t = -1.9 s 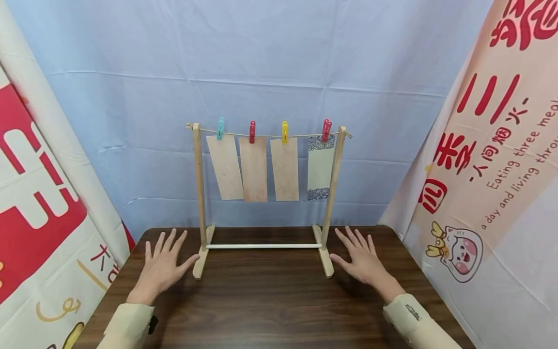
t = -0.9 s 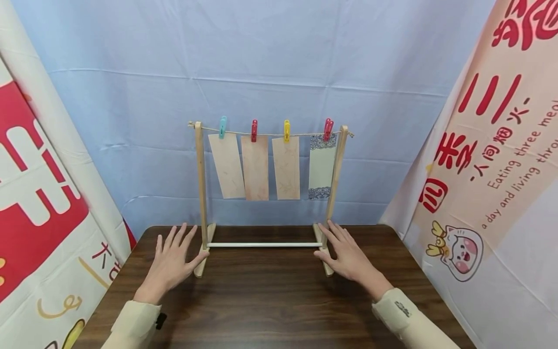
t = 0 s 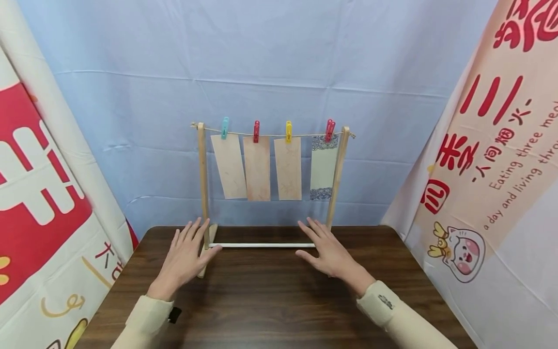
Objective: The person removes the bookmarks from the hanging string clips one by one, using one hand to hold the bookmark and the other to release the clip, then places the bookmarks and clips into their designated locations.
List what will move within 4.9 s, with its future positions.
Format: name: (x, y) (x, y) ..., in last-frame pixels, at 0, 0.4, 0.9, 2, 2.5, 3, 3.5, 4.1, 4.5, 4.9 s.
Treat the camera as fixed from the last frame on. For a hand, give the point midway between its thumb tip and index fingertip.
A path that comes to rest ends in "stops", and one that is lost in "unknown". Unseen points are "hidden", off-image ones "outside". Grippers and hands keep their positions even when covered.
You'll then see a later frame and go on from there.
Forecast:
left hand: (222, 233) (224, 228) (225, 222) (227, 211) (227, 205) (227, 201) (229, 200) (232, 200) stops

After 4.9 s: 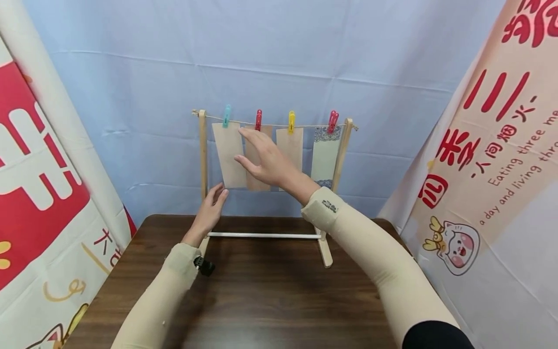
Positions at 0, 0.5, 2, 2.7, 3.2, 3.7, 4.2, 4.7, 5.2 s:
cream paper bookmark: (229, 156) (229, 156) (230, 161) (229, 162) (228, 160) (226, 159) (223, 164) (222, 170) (218, 175)
light blue clothespin: (227, 116) (227, 116) (227, 116) (227, 122) (226, 120) (226, 120) (225, 118) (229, 125) (239, 140)
left hand: (232, 186) (232, 182) (235, 193) (233, 193) (231, 190) (229, 191) (227, 195) (225, 201) (220, 208)
right hand: (244, 145) (238, 130) (234, 114) (233, 112) (233, 114) (232, 116) (233, 116) (237, 125) (247, 140)

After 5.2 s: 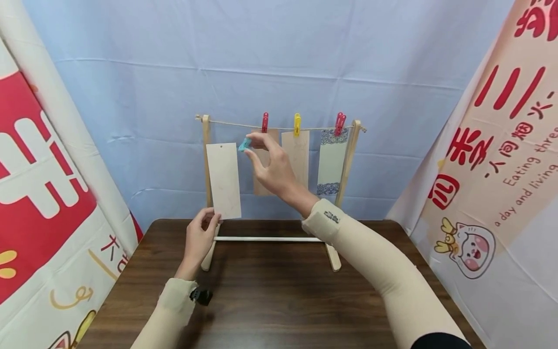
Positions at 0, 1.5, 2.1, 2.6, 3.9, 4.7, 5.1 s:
cream paper bookmark: (224, 181) (201, 210) (192, 221) (187, 226) (181, 244) (185, 251) (185, 252)
light blue clothespin: (244, 145) (301, 194) (321, 212) (338, 226) (352, 245) (352, 252) (352, 252)
left hand: (226, 213) (203, 243) (192, 253) (185, 258) (175, 270) stops
right hand: (253, 145) (305, 194) (325, 211) (344, 226) (359, 245) (359, 252) (358, 251)

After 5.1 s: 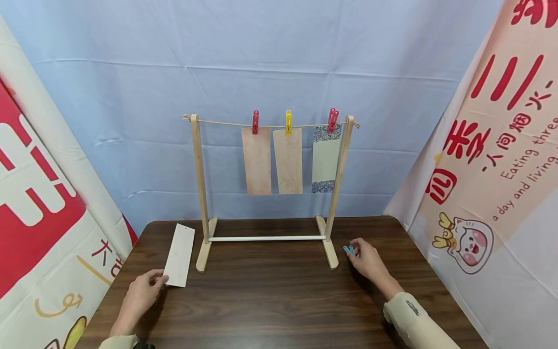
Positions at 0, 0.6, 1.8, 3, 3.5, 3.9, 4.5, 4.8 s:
cream paper bookmark: (179, 255) (178, 255) (176, 260) (171, 263) stops
left hand: (172, 273) (172, 273) (167, 278) (175, 271) (183, 267) (189, 263) (192, 255) (196, 251)
right hand: (355, 249) (355, 252) (355, 253) (347, 246) (342, 243) (337, 241) (331, 238) (328, 235)

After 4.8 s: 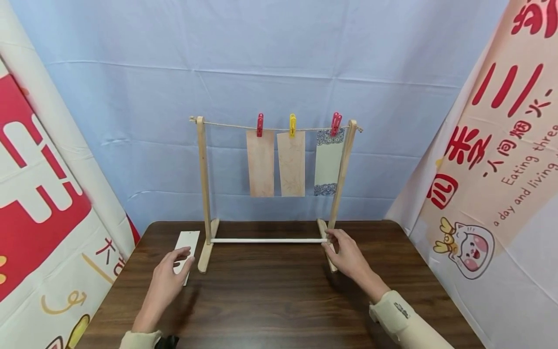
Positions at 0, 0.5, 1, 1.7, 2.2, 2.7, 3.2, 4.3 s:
left hand: (199, 251) (203, 247) (212, 243) (229, 235) (238, 231) (243, 225) (245, 219) (249, 211)
right hand: (330, 237) (327, 233) (324, 229) (319, 225) (315, 218) (308, 214) (300, 207) (292, 189)

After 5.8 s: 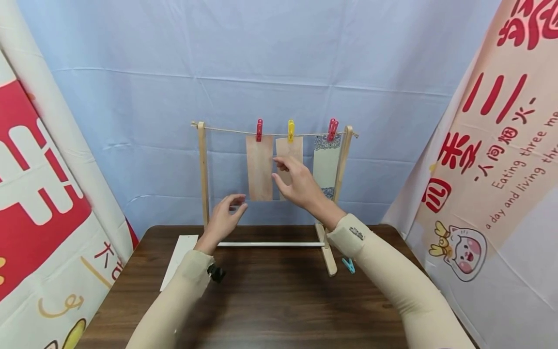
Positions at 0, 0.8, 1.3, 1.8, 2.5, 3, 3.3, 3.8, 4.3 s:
right hand: (279, 168) (274, 153) (271, 141) (264, 132) (264, 125) (264, 126) (264, 126) (265, 129) (264, 131)

